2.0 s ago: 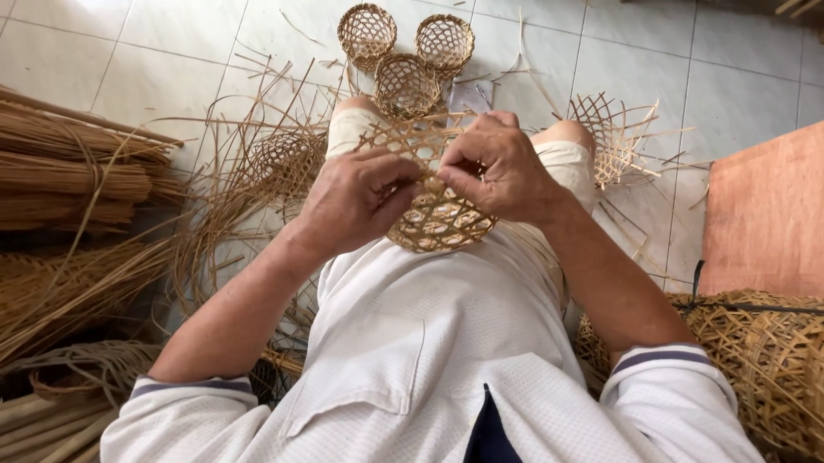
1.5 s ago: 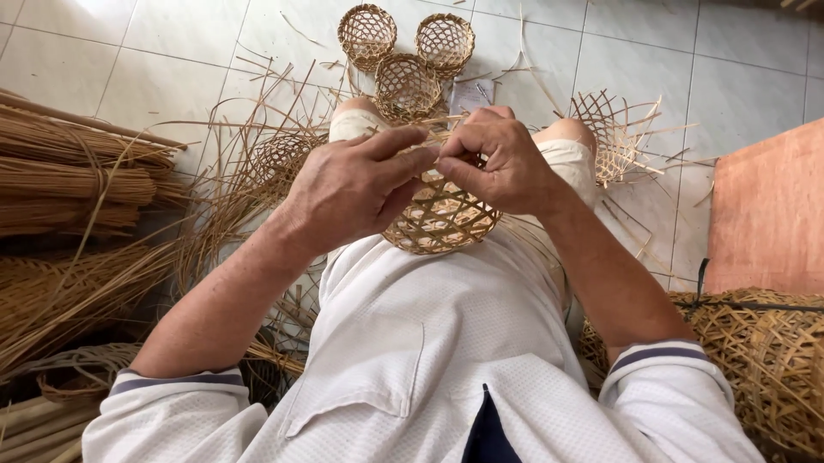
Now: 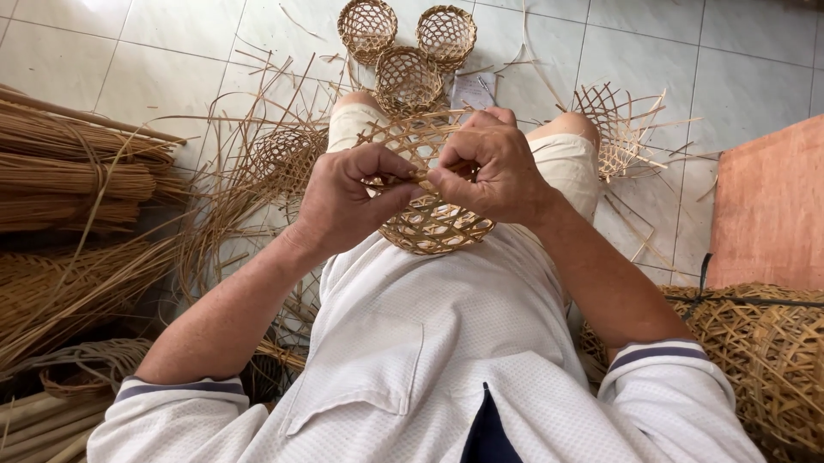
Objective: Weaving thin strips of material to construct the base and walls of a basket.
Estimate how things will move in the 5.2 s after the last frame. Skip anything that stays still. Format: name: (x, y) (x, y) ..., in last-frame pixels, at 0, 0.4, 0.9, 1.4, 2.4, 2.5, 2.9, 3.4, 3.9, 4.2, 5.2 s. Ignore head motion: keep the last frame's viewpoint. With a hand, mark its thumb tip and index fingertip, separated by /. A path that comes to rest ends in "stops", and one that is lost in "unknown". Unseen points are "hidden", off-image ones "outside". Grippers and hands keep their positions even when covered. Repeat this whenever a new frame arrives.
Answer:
left hand: (422, 193)/(414, 175) (419, 186)/(436, 163) (423, 184)/(435, 170) (421, 190)/(436, 166) (406, 197)/(415, 186) (406, 198)/(413, 189) (405, 187)/(417, 175) (418, 182)/(416, 171) (421, 184)/(427, 169) (418, 188)/(420, 170) (423, 193)/(411, 163)
right hand: (428, 173)/(448, 182) (426, 175)/(442, 178) (429, 173)/(439, 175) (427, 177)/(436, 178) (413, 191)/(421, 160) (412, 192)/(421, 165) (418, 188)/(427, 171) (419, 187)/(432, 185) (414, 192)/(429, 192) (412, 197)/(422, 195) (429, 173)/(441, 181)

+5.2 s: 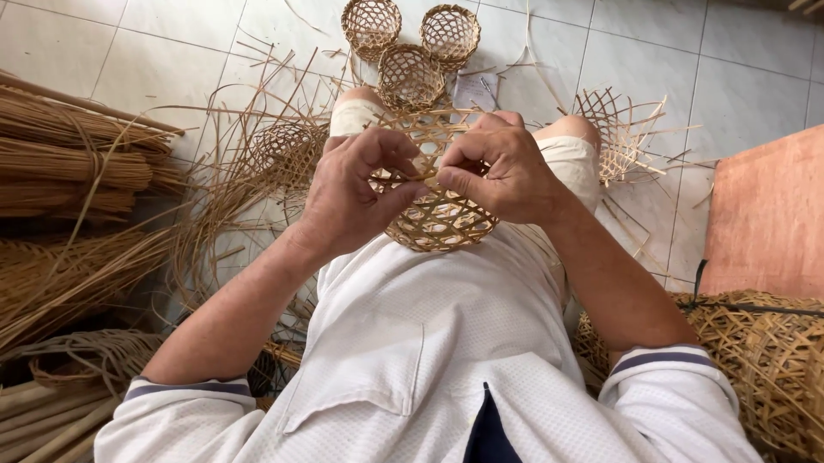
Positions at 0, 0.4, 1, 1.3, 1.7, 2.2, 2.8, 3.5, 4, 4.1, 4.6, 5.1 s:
left hand: (426, 191)/(415, 161) (430, 189)/(433, 165) (415, 193)/(432, 167) (419, 190)/(434, 162) (413, 191)/(423, 175) (408, 192)/(414, 183) (409, 193)/(417, 173) (428, 192)/(434, 145) (412, 176)/(412, 171) (417, 176)/(416, 171) (417, 170)/(413, 151) (431, 190)/(434, 159)
right hand: (433, 171)/(445, 180) (435, 171)/(447, 179) (425, 174)/(439, 180) (431, 178)/(429, 168) (419, 182)/(424, 179) (417, 188)/(433, 168) (418, 184)/(423, 164) (427, 179)/(436, 177) (443, 166)/(456, 171) (440, 166)/(457, 172) (432, 155)/(427, 156) (428, 171)/(433, 170)

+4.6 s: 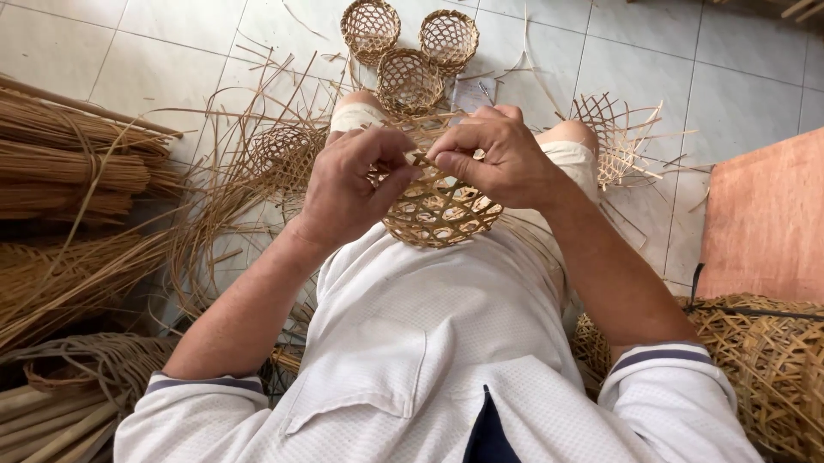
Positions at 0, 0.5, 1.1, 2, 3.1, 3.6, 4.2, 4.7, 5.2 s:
unfinished woven bamboo basket: (436, 183) (436, 183) (425, 182) (437, 177) (406, 185) (405, 187) (400, 188) stops
left hand: (418, 171)/(414, 151) (431, 190)/(435, 159) (413, 190)/(412, 183) (404, 181)/(399, 167) (410, 178)/(404, 161) (412, 196)/(420, 166) (402, 190)/(408, 173) (401, 173)/(387, 186) (402, 174)/(399, 161)
right hand: (433, 155)/(428, 156) (428, 171)/(434, 170) (420, 179)/(428, 176) (451, 172)/(450, 164) (419, 161)/(427, 170) (409, 170)/(424, 178) (414, 182)/(419, 179) (403, 190)/(408, 187) (406, 188)/(414, 187)

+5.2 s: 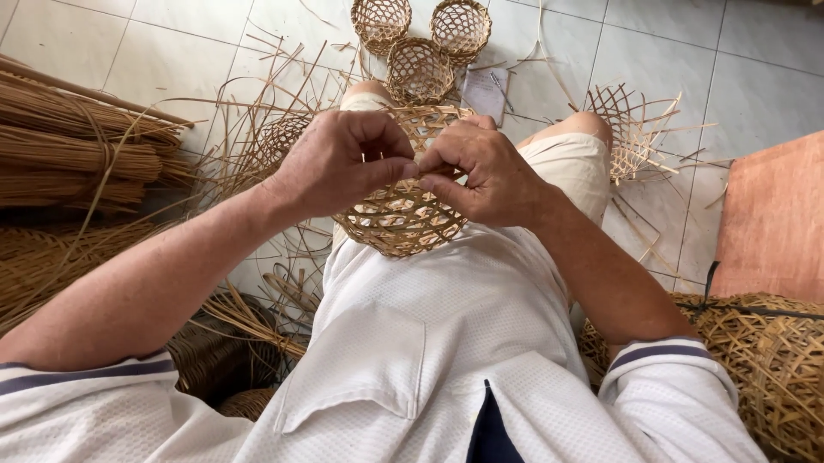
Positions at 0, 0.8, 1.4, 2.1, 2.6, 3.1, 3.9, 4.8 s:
unfinished woven bamboo basket: (403, 181) (403, 182) (405, 180) (405, 181) (418, 177) (417, 177) (420, 179) (405, 180)
left hand: (412, 167)/(408, 153) (402, 195)/(401, 191) (411, 195)/(405, 179) (407, 210)/(401, 214) (392, 178)/(388, 179) (404, 186)/(403, 174) (405, 183)/(411, 158) (399, 197)/(399, 196)
right hand: (415, 181)/(423, 180) (412, 187)/(420, 188) (415, 186)/(421, 185) (414, 204)/(419, 202) (456, 166)/(445, 137) (429, 166)/(429, 172) (428, 163)/(434, 172) (408, 186)/(425, 189)

